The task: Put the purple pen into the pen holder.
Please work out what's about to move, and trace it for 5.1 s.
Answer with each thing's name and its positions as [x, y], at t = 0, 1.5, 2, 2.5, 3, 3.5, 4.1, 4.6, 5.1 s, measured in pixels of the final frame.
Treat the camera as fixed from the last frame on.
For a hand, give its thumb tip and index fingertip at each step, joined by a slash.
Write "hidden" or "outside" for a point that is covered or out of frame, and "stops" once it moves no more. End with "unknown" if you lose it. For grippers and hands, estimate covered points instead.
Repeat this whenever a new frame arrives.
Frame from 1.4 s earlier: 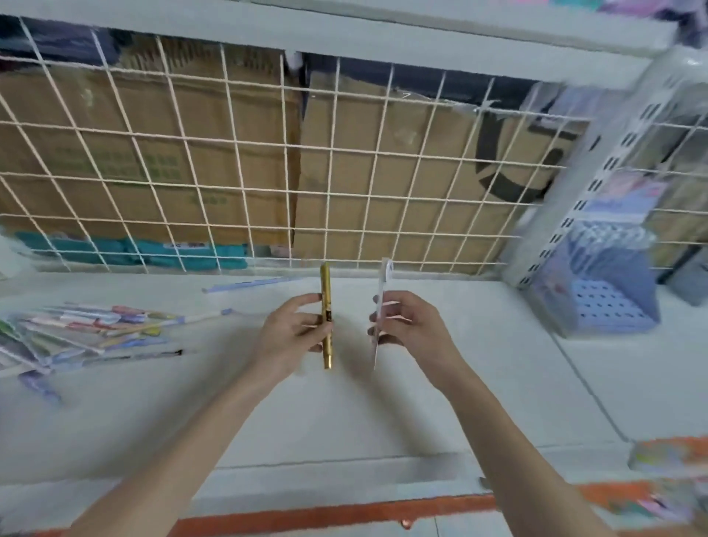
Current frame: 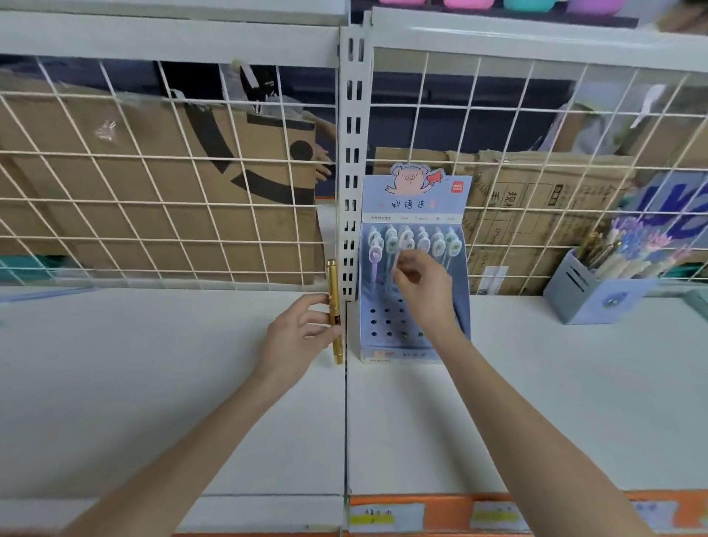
gold pen: [335, 312] [380, 334] [546, 321] outside [641, 215] [638, 217] [665, 186] [680, 186] [668, 187]
left hand: [342, 328]/[335, 300] [382, 356]/[380, 323] [543, 336]/[547, 306] [587, 260]/[591, 241] [575, 260]/[576, 236] [583, 256]/[576, 238] [582, 264]/[579, 232] [594, 259]/[597, 242] [602, 239]/[607, 228]
right hand: [400, 270]/[396, 261] [390, 297]/[396, 274] [552, 292]/[561, 262] outside [643, 197]/[656, 181] [635, 199]/[654, 182] [682, 157]/[705, 139] [692, 159]/outside [679, 161]/[698, 140]

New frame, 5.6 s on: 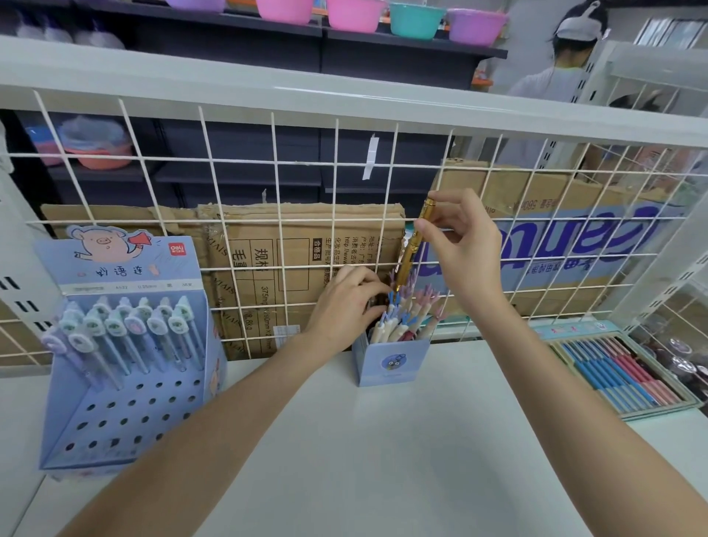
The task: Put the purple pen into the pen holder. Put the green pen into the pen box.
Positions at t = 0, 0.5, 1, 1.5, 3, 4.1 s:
gold pen: [412, 248] [388, 274] [390, 285] [390, 286] hidden hidden
left hand: [382, 306]/[387, 286] [379, 303]/[373, 290] [376, 311]/[374, 296] [379, 296]/[376, 287] outside unknown
right hand: [417, 220]/[431, 197] [389, 251]/[396, 231] [395, 265]/[392, 248] [385, 262]/[392, 248] [79, 458]/[50, 393] outside

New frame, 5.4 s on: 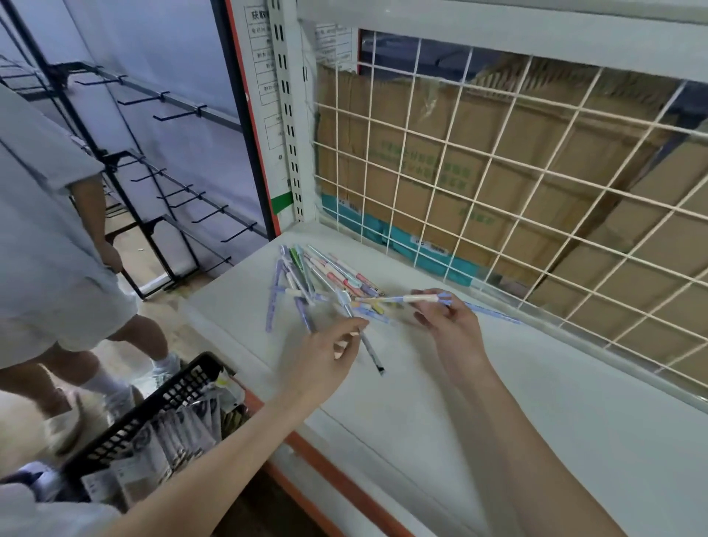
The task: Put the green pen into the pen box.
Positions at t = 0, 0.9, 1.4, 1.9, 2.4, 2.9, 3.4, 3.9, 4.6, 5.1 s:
pale blue-green pen with oval top: [363, 335] [494, 415] outside hidden hidden hidden hidden hidden hidden hidden
cream pen with purple antler top: [404, 299] [583, 490] outside hidden hidden hidden hidden hidden hidden hidden
left hand: [353, 336]/[366, 325] [487, 412]/[505, 381] outside unknown
right hand: [420, 308]/[418, 300] [566, 408]/[585, 405] outside unknown

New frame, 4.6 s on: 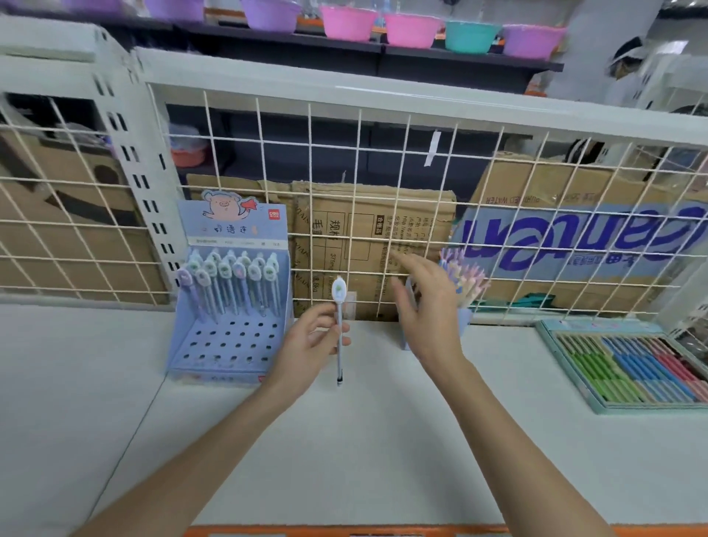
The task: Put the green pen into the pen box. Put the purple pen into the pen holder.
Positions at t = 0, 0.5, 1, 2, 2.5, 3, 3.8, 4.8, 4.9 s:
pale blue-green pen with oval top: [340, 330] [229, 306] [214, 279] [221, 295] [223, 295] [205, 301] hidden hidden hidden
left hand: [338, 327]/[344, 310] [226, 335]/[228, 309] [203, 366]/[216, 348] [205, 368]/[216, 345] [201, 369]/[215, 354] [20, 434]/[50, 409] outside outside outside
right hand: [394, 280]/[392, 251] [230, 288]/[229, 268] [219, 253]/[223, 239] [223, 279]/[226, 267] [228, 283]/[229, 268] [147, 362]/[117, 327] outside outside outside

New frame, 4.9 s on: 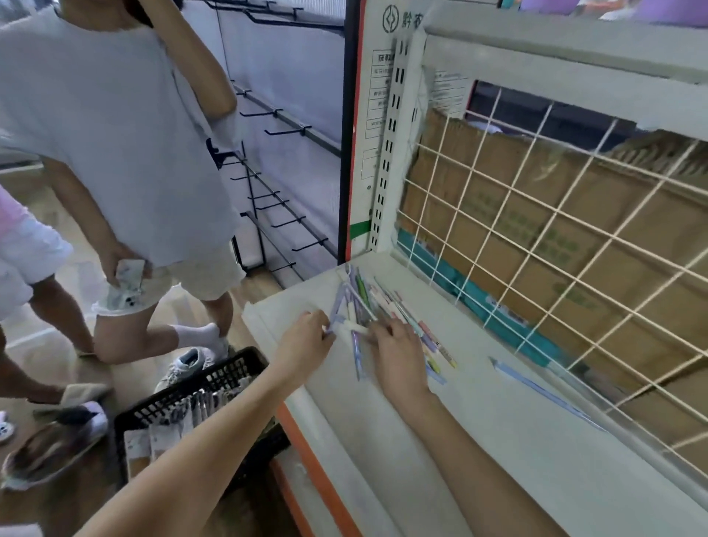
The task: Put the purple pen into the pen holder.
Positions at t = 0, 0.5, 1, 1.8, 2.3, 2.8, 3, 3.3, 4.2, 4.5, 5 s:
purple pen with oval top: [335, 307] [325, 309] [453, 395] hidden hidden hidden hidden hidden hidden hidden hidden
cream pen with blue antler top: [365, 332] [387, 337] [508, 440] hidden hidden hidden hidden hidden hidden hidden hidden
left hand: [330, 330]/[325, 325] [327, 330]/[326, 327] [446, 435]/[458, 403] unknown
right hand: [381, 372]/[372, 349] [384, 331]/[375, 325] [502, 443]/[511, 419] unknown

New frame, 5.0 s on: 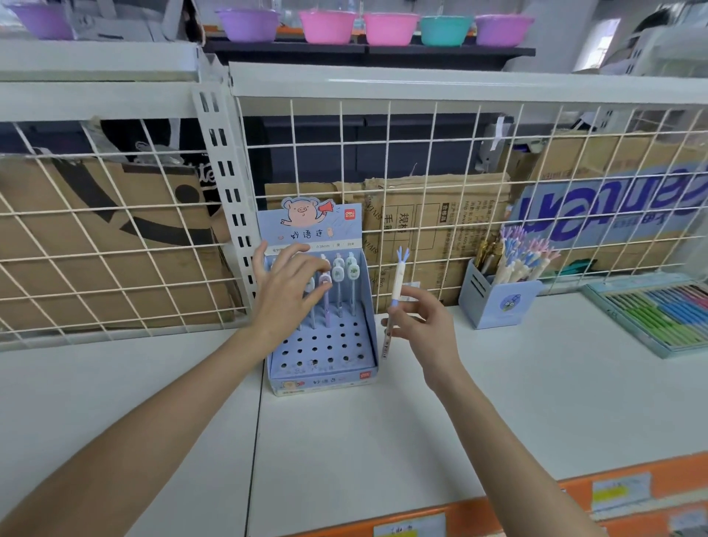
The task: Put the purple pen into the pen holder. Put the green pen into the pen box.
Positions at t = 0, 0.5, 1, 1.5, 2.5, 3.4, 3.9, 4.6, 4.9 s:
cream pen with blue antler top: [394, 302] [469, 292] [559, 251] [524, 254] [522, 259] hidden hidden hidden hidden
left hand: [328, 279]/[324, 272] [412, 290]/[412, 262] [487, 308]/[493, 269] [487, 308]/[499, 273] [483, 302]/[497, 266] [93, 465]/[79, 420] outside outside outside
right hand: [391, 307]/[392, 291] [470, 292]/[469, 285] [561, 241]/[565, 241] [525, 250]/[527, 245] [534, 257]/[522, 245] [204, 415]/[159, 379] outside outside outside

